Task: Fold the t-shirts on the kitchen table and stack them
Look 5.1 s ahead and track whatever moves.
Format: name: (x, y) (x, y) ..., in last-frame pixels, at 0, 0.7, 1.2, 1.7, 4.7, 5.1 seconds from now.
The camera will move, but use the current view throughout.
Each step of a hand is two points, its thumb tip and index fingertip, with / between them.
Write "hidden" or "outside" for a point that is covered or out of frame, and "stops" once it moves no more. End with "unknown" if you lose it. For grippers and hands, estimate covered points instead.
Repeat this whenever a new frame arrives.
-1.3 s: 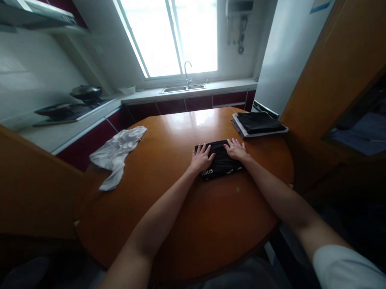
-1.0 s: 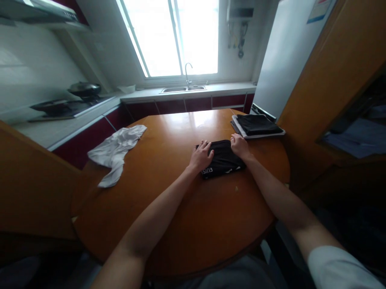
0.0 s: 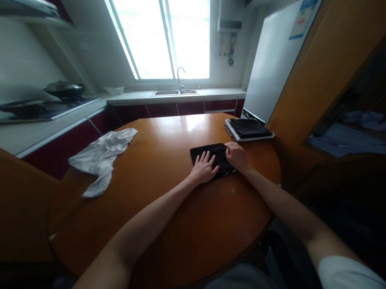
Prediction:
black t-shirt with white lettering: (216, 159) (214, 158) (214, 158) (218, 160) (255, 116) (252, 122)
left hand: (219, 167)/(215, 155) (229, 182)/(233, 171) (233, 182)/(239, 181) (218, 165)/(216, 157) (240, 122)/(237, 115) (238, 126)/(235, 120)
right hand: (227, 150)/(223, 146) (242, 144)/(238, 142) (228, 151)/(224, 145) (233, 147)/(231, 144) (265, 105)/(261, 109) (260, 114)/(257, 118)

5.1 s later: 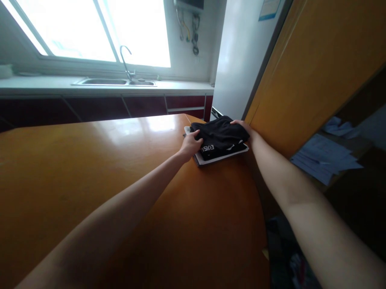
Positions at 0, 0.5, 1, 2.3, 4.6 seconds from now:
black t-shirt with white lettering: (220, 136) (218, 140) (212, 140) (220, 141) (220, 141)
left hand: (203, 140)/(199, 130) (206, 142)/(200, 131) (203, 140)/(200, 133) (111, 220)/(118, 201) (45, 276)/(72, 244)
right hand: (230, 123)/(227, 129) (222, 124)/(223, 121) (217, 122)/(221, 119) (121, 207)/(127, 190) (139, 199)/(144, 189)

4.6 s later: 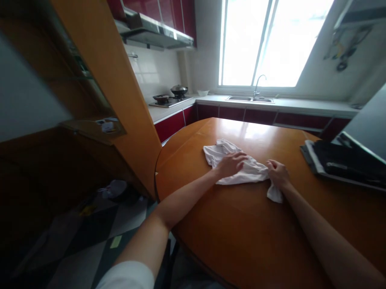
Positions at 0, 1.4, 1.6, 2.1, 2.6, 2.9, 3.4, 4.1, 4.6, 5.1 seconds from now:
white t-shirt: (242, 168) (258, 168) (261, 173) (252, 166) (244, 148) (238, 142) (237, 140) (238, 146) (239, 158) (241, 166)
left hand: (242, 163)/(247, 160) (257, 191)/(264, 187) (251, 184)/(254, 186) (231, 148)/(230, 151) (221, 142)/(219, 132) (235, 157)/(235, 155) (221, 146)/(223, 144) (233, 156)/(235, 156) (229, 162)/(233, 166) (226, 168)/(225, 162)

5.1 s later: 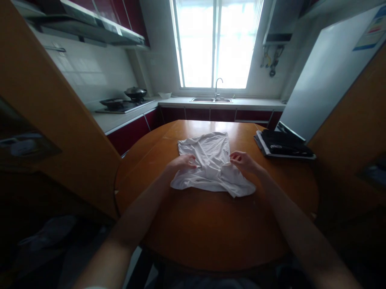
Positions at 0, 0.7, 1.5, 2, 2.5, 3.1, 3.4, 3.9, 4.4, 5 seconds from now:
white t-shirt: (209, 164) (209, 161) (209, 176) (209, 176) (207, 172) (208, 162) (209, 162) (210, 166) stops
left hand: (197, 168)/(195, 163) (166, 150)/(165, 153) (182, 210)/(192, 204) (189, 142)/(188, 139) (190, 138)/(189, 139) (183, 128)/(184, 129) (186, 128)/(185, 127) (187, 128)/(184, 127) (186, 128)/(183, 128) (187, 128)/(188, 129)
right hand: (230, 162)/(230, 160) (263, 155)/(262, 153) (245, 207)/(242, 209) (232, 143)/(232, 144) (225, 135)/(227, 134) (230, 129)/(229, 127) (231, 127)/(231, 125) (233, 128)/(233, 125) (233, 128)/(234, 126) (231, 129)/(230, 129)

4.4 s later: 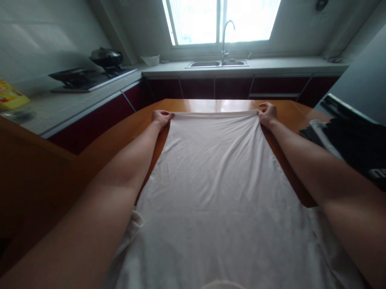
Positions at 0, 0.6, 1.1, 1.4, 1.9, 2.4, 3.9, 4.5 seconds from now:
white t-shirt: (217, 197) (218, 197) (217, 197) (219, 199) (219, 199) (219, 199) (226, 238) (220, 202)
left hand: (175, 116)/(170, 115) (176, 117)/(179, 116) (178, 117)/(179, 113) (189, 158)/(192, 146) (195, 243)/(204, 207) outside/(183, 245) outside/(98, 240) (75, 250)/(80, 226)
right hand: (258, 112)/(258, 108) (255, 116)/(251, 115) (248, 118)/(246, 112) (234, 157)/(231, 142) (256, 245)/(242, 208) outside/(247, 281) (335, 238)/(313, 218) (333, 236)/(315, 217)

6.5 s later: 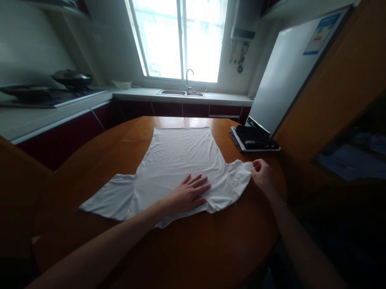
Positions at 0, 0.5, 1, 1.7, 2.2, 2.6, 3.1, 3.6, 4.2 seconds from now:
left hand: (206, 201)/(212, 187) (209, 214)/(220, 200) (196, 195)/(210, 187) unknown
right hand: (253, 168)/(252, 165) (232, 178)/(227, 171) (227, 184)/(228, 171) (224, 175)/(227, 165) (211, 153)/(215, 147) (212, 150)/(215, 145) (199, 186)/(196, 171) (200, 188)/(196, 174) (201, 186)/(197, 177)

